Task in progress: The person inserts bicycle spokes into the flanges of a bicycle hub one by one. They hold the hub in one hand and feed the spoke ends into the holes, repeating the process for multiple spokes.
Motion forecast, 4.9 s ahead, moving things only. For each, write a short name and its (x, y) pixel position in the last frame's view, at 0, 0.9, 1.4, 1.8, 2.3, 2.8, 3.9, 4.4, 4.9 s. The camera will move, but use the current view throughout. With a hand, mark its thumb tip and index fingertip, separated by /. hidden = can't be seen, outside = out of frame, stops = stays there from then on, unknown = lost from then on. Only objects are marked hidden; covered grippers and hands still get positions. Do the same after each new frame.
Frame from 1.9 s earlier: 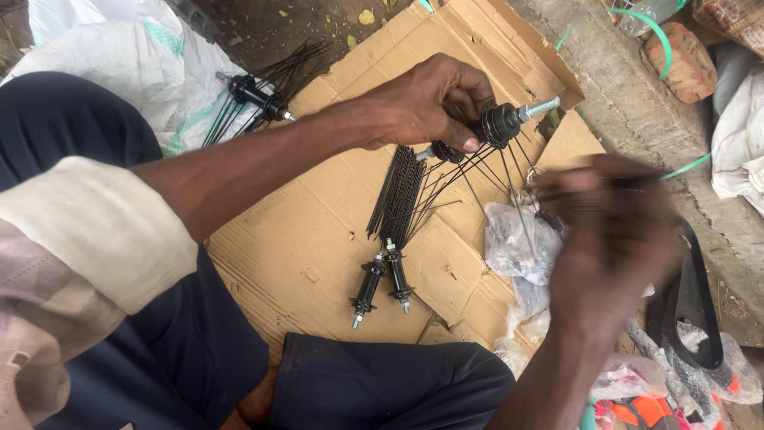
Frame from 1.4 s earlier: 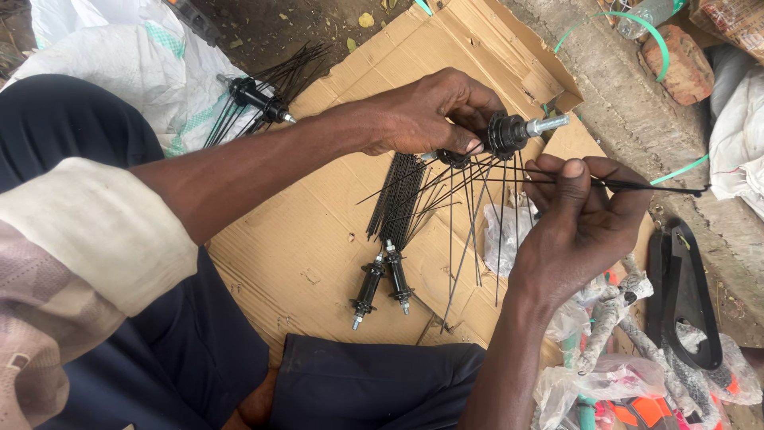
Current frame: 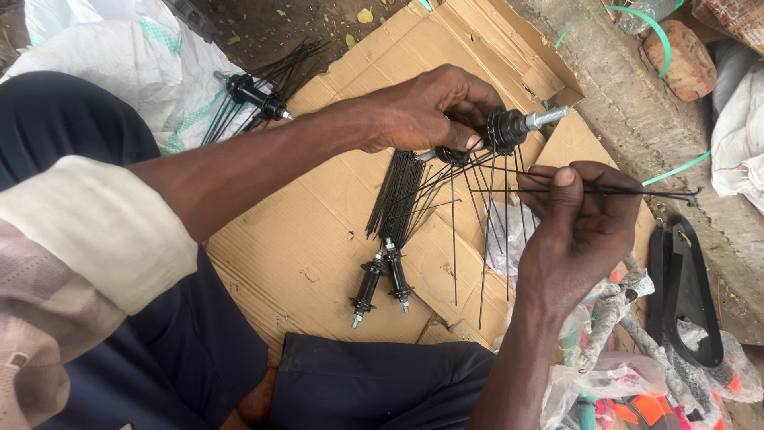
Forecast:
large black bicycle hub with spokes: (486, 137) (490, 144) (493, 144) (512, 177) (557, 176) (518, 213) (394, 187) (404, 185) (416, 172)
bunch of black spokes: hidden hidden hidden hidden hidden hidden hidden (484, 233) (469, 244)
left hand: (475, 146)/(509, 128) (478, 153)/(502, 140) (481, 153)/(506, 139) (492, 166)/(510, 173) (538, 170)/(539, 169) (580, 171)/(581, 189) (397, 129)/(389, 149) (421, 127)/(406, 141) (425, 120)/(410, 133)
right hand: (569, 165)/(580, 166) (569, 169)/(601, 180) (530, 171)/(565, 177) (547, 228)/(555, 147) (419, 187)/(420, 168) (518, 166)/(520, 158) (427, 197)/(429, 186) (504, 208)/(492, 203) (496, 229)/(505, 223)

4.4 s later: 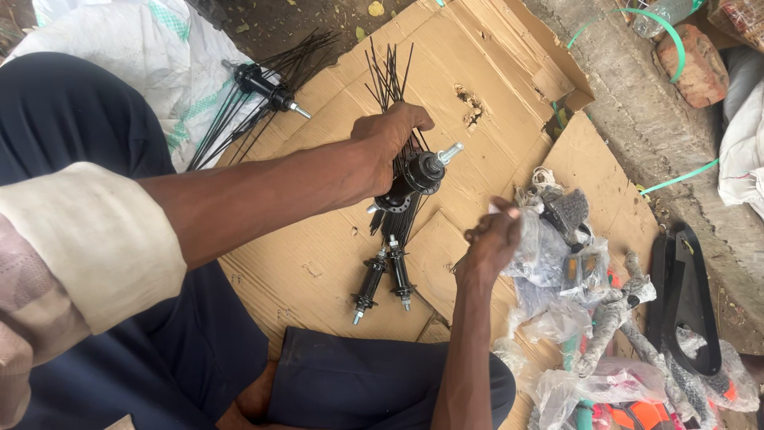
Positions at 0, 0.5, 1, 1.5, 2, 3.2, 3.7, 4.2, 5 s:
large black bicycle hub with spokes: (409, 182) (422, 170) (421, 168) (430, 166) (428, 147) (457, 133) stops
bunch of black spokes: (487, 233) (472, 244) (464, 244) (459, 236) (480, 219) (572, 181) (568, 182) (560, 185) (542, 181)
left hand: (429, 123)/(413, 137) (433, 116)/(418, 129) (438, 113)/(427, 126) (446, 106)/(434, 120) (444, 88)/(432, 102) (466, 67)/(455, 85) stops
right hand: (508, 209)/(497, 204) (500, 230)/(509, 224) (472, 228)/(477, 223) (452, 224)/(460, 216) (475, 207)/(481, 198) (547, 162)/(574, 152) (544, 163)/(570, 154) (531, 166)/(554, 161) (509, 162)/(522, 156)

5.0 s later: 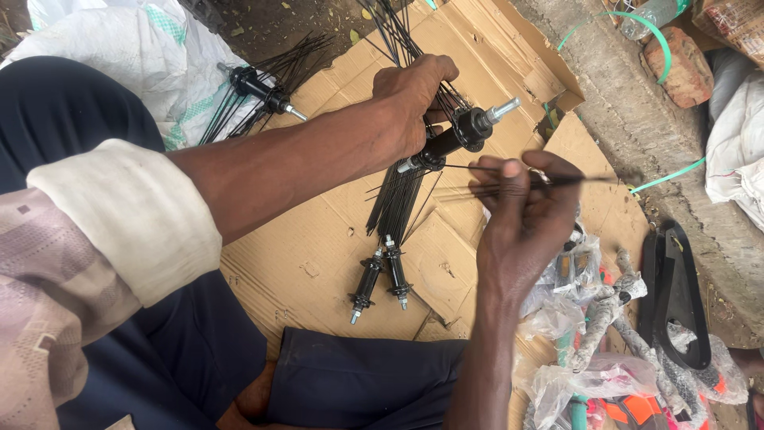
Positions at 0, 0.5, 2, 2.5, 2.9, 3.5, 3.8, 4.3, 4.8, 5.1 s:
large black bicycle hub with spokes: (454, 139) (449, 141) (455, 151) (451, 158) (461, 154) (464, 163) (468, 161) (472, 140) (454, 120) (436, 117)
bunch of black spokes: (535, 180) (596, 181) (555, 181) (612, 165) (548, 164) (558, 180) hidden hidden hidden hidden
left hand: (454, 72)/(445, 87) (467, 71)/(457, 86) (480, 84)/(469, 96) (479, 94)/(471, 103) (487, 89)/(479, 99) (493, 96)/(483, 106) (496, 94)/(487, 106) (533, 78)/(526, 74) (475, 41)/(468, 56) (476, 34)/(465, 50)
right hand: (502, 162)/(515, 156) (572, 166)/(602, 157) (540, 158)/(541, 161) (574, 146)/(598, 153) (450, 195)/(538, 138) (557, 185)/(550, 167) (476, 188)/(574, 152) (418, 207)/(406, 188) (450, 202)/(480, 186) (448, 203)/(434, 201)

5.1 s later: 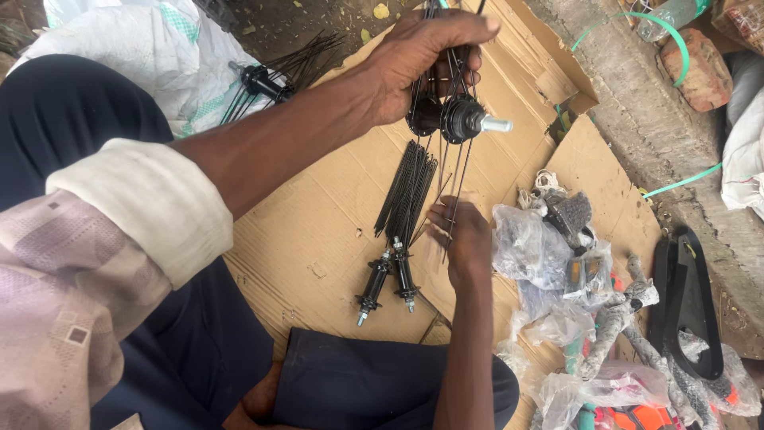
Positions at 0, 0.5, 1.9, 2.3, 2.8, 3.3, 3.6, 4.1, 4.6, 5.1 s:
large black bicycle hub with spokes: (448, 118) (437, 138) (434, 156) (435, 157) (442, 159) (451, 152) (455, 152) (451, 159) (450, 161) (462, 146)
bunch of black spokes: hidden hidden (632, 204) (614, 197) (550, 205) (632, 203) (617, 203) (612, 205) (565, 196) (622, 205)
left hand: (490, 34)/(479, 50) (501, 52)/(489, 65) (489, 74)/(474, 92) (488, 74)/(473, 92) (496, 66)/(478, 93) (488, 49)/(475, 78) (487, 49)/(475, 81) (493, 61)/(477, 91) (487, 66)/(475, 92) (475, 46)/(471, 72)
right hand: (457, 205)/(442, 202) (416, 193)/(429, 190) (614, 180)/(653, 165) (583, 170)/(619, 162) (548, 187)/(553, 176) (621, 173)/(650, 175) (594, 179)/(623, 180) (583, 181)/(608, 185) (546, 189)/(551, 183) (576, 188)/(611, 181)

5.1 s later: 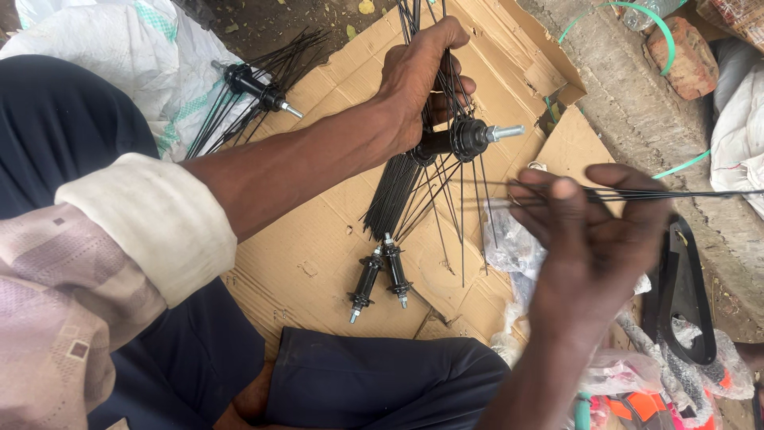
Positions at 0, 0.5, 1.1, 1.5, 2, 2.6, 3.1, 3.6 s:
large black bicycle hub with spokes: (450, 141) (452, 134) (446, 153) (453, 156) (451, 152) (460, 150) (459, 149) (475, 159)
bunch of black spokes: (609, 195) (542, 196) (617, 191) (550, 189) (570, 205) (553, 207) (518, 183) hidden
left hand: (460, 39)/(457, 66) (444, 34)/(445, 63) (477, 59)/(469, 83) (482, 60)/(473, 87) (479, 55)/(469, 83) (487, 48)/(478, 78) (484, 48)/(476, 75) (554, 65)/(533, 92)
right hand: (563, 179)/(597, 171) (504, 172)/(528, 170) (587, 164)/(609, 167) (518, 171)/(534, 176) (568, 175)/(565, 180) (521, 177)/(543, 191) (488, 179)/(543, 169) (456, 208)/(492, 158)

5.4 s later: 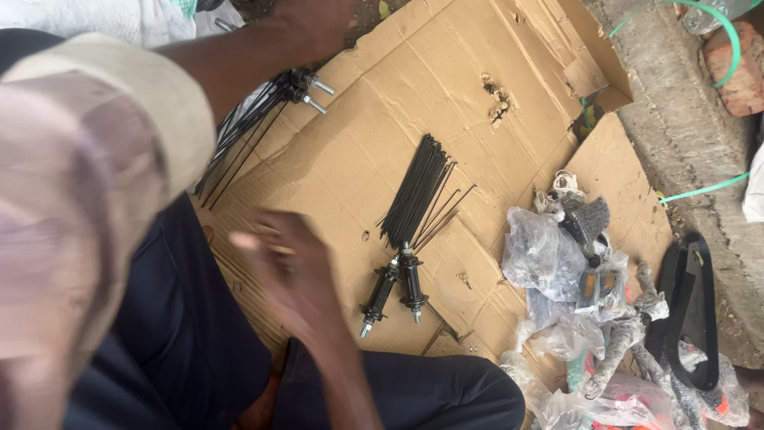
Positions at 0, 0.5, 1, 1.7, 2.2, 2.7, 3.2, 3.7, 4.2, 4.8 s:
small black bicycle hub: (381, 295) (374, 297) (358, 172) (366, 161) (430, 154) (446, 139) (460, 154) (464, 166) (461, 180) (466, 163)
bunch of black spokes: hidden hidden (442, 220) (454, 203) (432, 234) (607, 229) (617, 207) (643, 209) (633, 200) (683, 226)
right hand: (248, 240)/(264, 216) (372, 275)/(391, 248) (452, 192)/(459, 203) (465, 188)/(463, 189) (432, 222)/(442, 206) (582, 212)/(606, 193) (604, 182)/(634, 172) (628, 181)/(645, 175) (619, 176)/(636, 169) (666, 187)/(699, 179)

